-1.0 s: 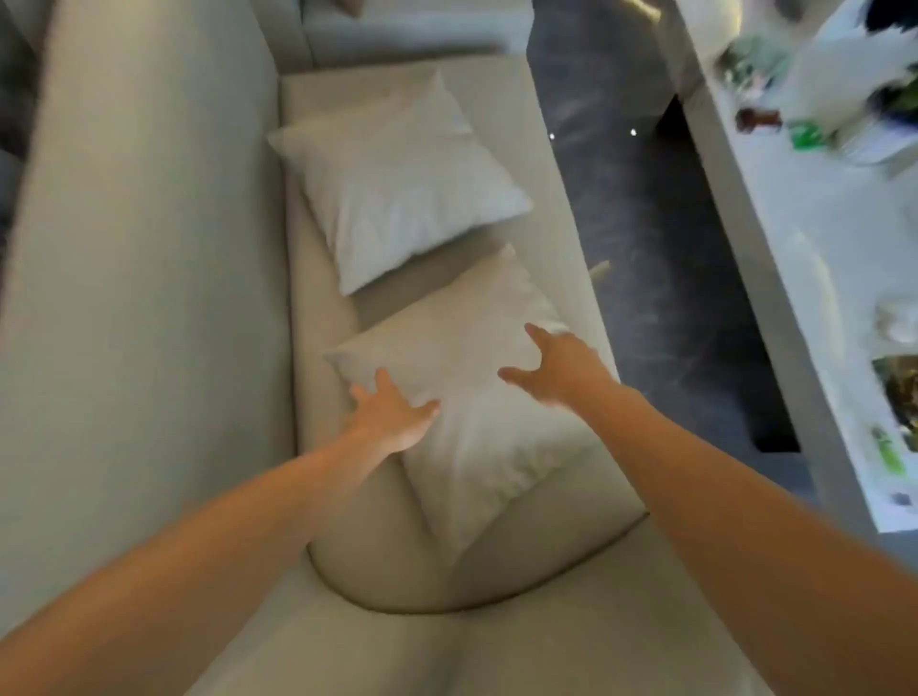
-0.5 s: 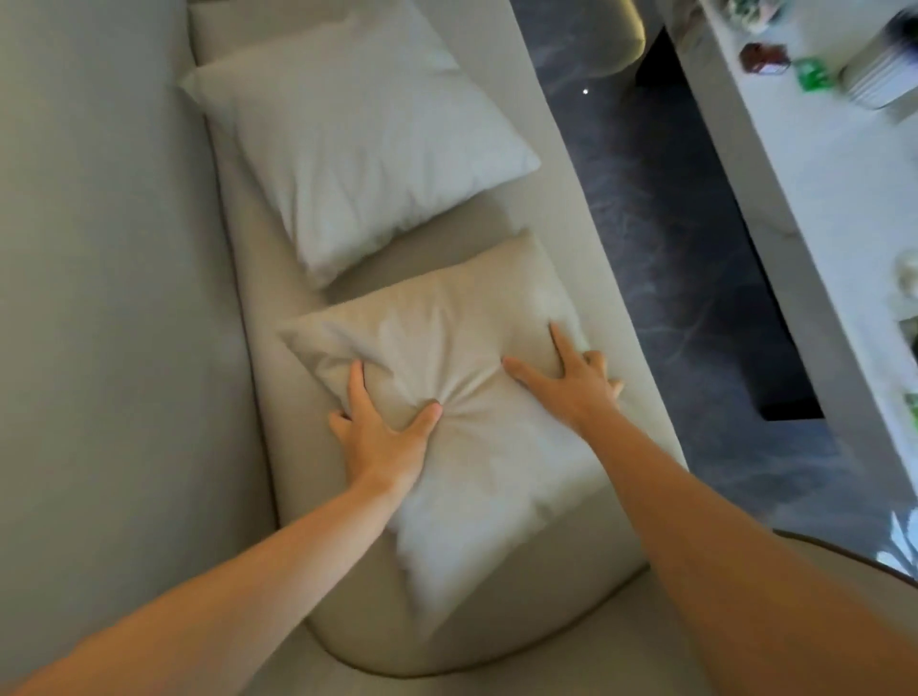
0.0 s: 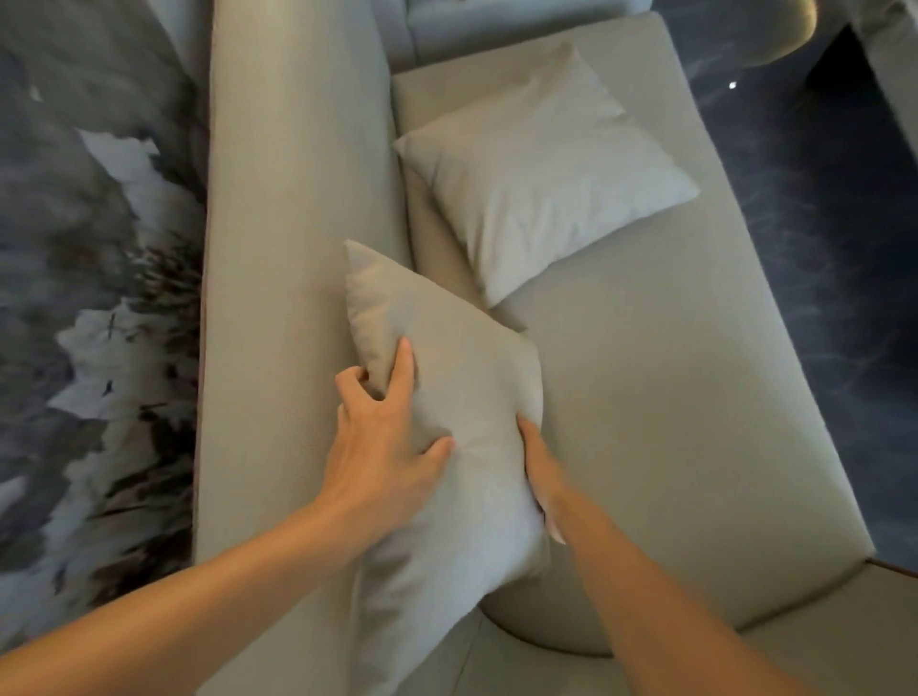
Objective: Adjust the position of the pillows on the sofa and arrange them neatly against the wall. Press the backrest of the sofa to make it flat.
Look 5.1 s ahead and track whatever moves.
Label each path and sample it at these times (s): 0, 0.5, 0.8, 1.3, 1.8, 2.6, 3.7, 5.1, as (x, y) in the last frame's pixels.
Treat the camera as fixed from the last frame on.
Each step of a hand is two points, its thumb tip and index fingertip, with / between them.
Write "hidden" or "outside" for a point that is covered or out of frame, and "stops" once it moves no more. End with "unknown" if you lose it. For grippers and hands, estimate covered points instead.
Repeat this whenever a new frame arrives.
light grey square pillow: (448, 459) (407, 272) stops
light grey square pillow: (542, 172) (542, 172) (542, 172) (528, 185) (394, 133) (380, 111) stops
beige sofa with curved arm: (631, 416) (631, 416) (631, 416) (631, 416) (631, 416) (631, 416) (604, 541) (518, 351)
left hand: (456, 435)/(394, 332) (510, 255)/(480, 240) (513, 200)/(487, 182) (516, 204)/(495, 165) (418, 92)/(416, 64) (324, 466)/(313, 451) outside (245, 662)/(241, 584)
right hand: (517, 415)/(515, 425) (547, 317)/(558, 309) (547, 180)/(565, 135) (547, 195)/(574, 142) (433, 122)/(452, 117) (524, 448)/(536, 431) outside outside/(403, 662)

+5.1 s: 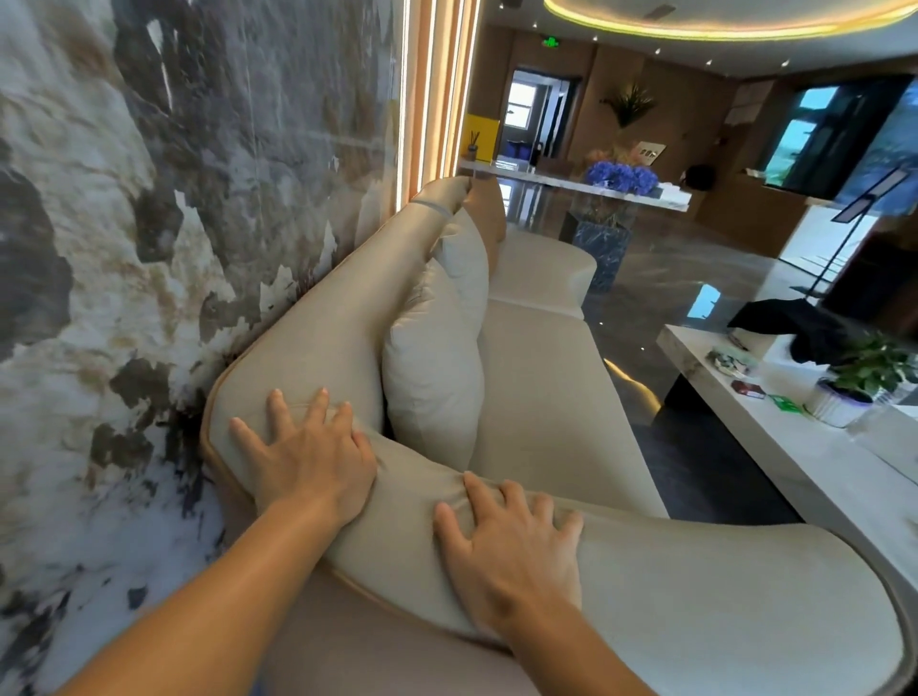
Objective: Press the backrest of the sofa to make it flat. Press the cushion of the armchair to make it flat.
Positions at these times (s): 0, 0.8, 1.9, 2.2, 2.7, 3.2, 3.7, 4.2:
beige sofa with curved arm: (516, 416) (516, 422) (521, 424) (519, 449) stops
left hand: (355, 426)/(346, 406) (439, 489)/(429, 454) (464, 483)/(446, 452) (457, 482)/(433, 452) unknown
right hand: (443, 505)/(468, 466) (495, 521)/(495, 488) (513, 506)/(511, 476) (510, 517)/(525, 484) unknown

